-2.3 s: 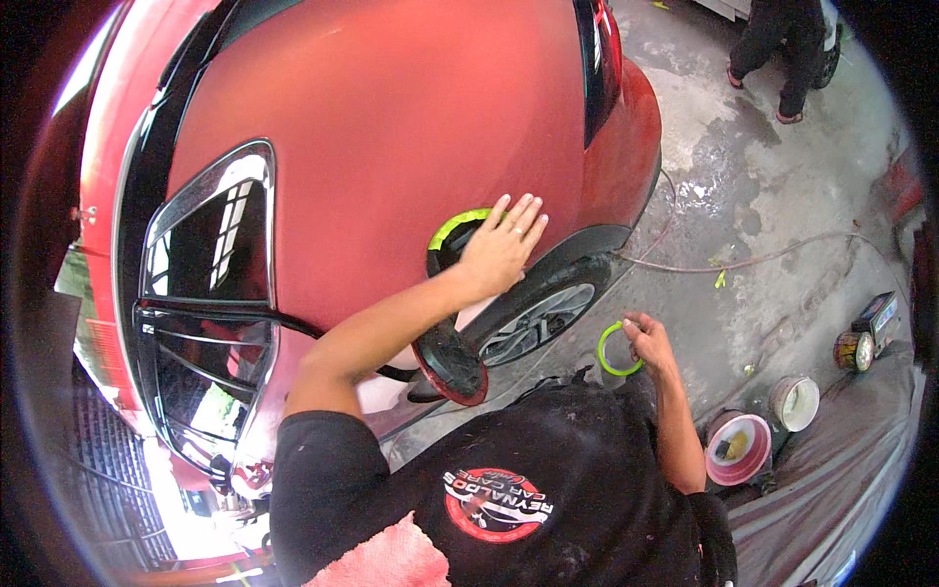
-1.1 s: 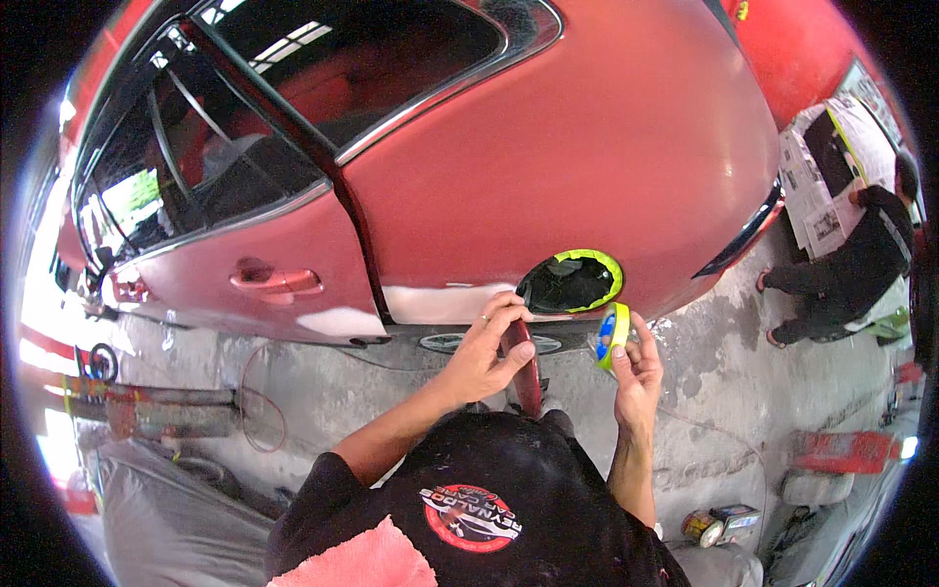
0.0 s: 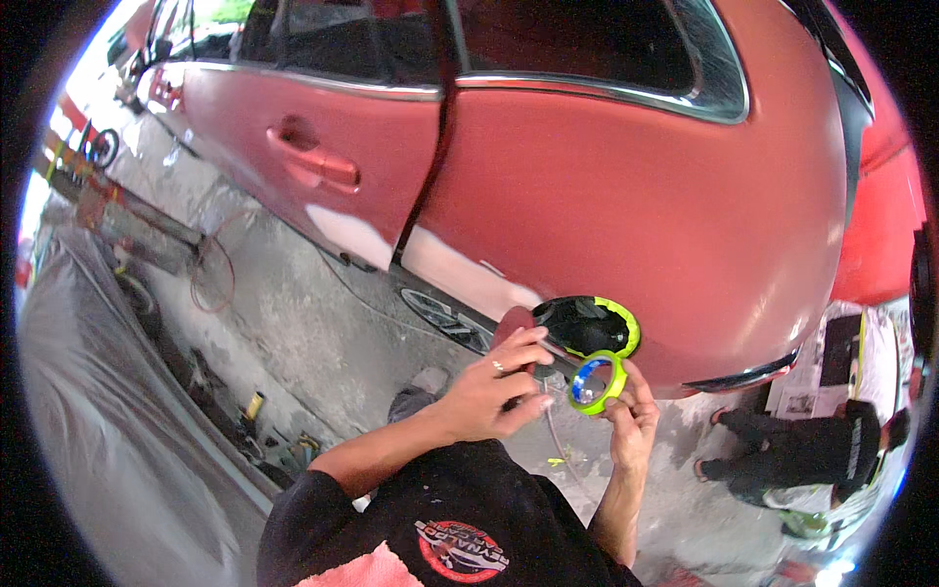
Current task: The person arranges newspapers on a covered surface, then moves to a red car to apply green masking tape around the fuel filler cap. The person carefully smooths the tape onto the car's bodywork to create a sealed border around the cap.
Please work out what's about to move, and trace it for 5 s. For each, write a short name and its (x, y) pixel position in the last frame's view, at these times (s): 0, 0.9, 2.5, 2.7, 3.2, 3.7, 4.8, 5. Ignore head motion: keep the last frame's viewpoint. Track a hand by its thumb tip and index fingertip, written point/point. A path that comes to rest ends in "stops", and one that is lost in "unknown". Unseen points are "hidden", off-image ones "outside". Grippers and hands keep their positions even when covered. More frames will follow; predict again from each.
roll of green masking tape: (596, 382) (620, 381) (690, 291) (685, 288) (675, 277) (683, 274) (679, 287) (676, 290)
left hand: (548, 403)/(530, 397) (615, 394)/(607, 358) (543, 297)/(539, 308) (540, 295)/(535, 304) (540, 292)/(533, 300) (539, 293)/(530, 300) (543, 287)/(529, 296) (540, 287)/(522, 300)
right hand: (609, 402)/(624, 362) (622, 405)/(604, 344) (685, 281)/(659, 254) (679, 278)/(652, 251) (669, 266)/(640, 241) (676, 263)/(650, 254) (668, 282)/(645, 267) (667, 285)/(644, 268)

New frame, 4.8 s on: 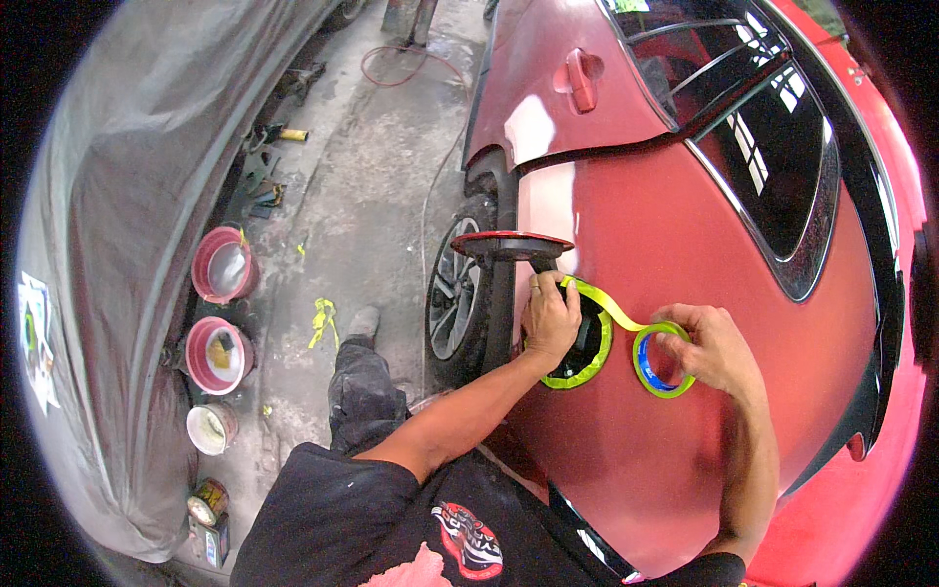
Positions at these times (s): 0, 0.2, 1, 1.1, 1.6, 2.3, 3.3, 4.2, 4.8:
roll of green masking tape: (665, 360) (659, 362) (666, 360) (668, 360) (671, 357) (664, 379) (656, 383) (645, 392) (638, 405)
left hand: (573, 286)/(558, 280) (573, 281)/(554, 274) (570, 324)/(568, 282) (570, 325)/(567, 281) (573, 319)/(572, 284) (576, 308)/(583, 291) (573, 306)/(585, 293) (585, 311)/(598, 299) (587, 317)/(598, 300)
right hand: (666, 341)/(659, 323) (663, 344)/(656, 326) (674, 340)/(666, 324) (677, 340)/(670, 325) (680, 335)/(671, 316) (675, 352)/(665, 339) (661, 360)/(659, 344) (655, 369)/(654, 354) (648, 377)/(647, 365)

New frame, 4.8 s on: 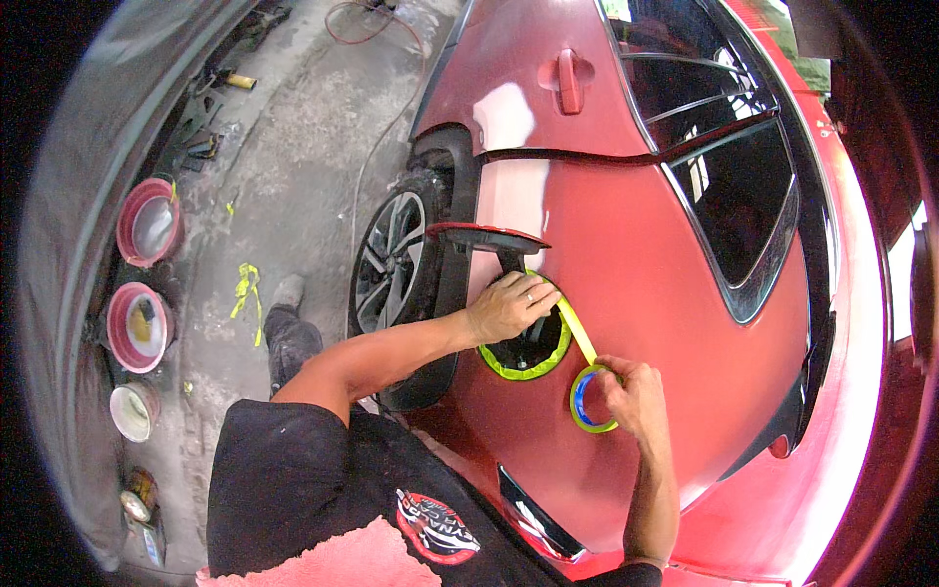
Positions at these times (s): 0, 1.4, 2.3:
right hand: (607, 374)/(603, 362) (593, 380)/(586, 366) (588, 381)/(582, 367)

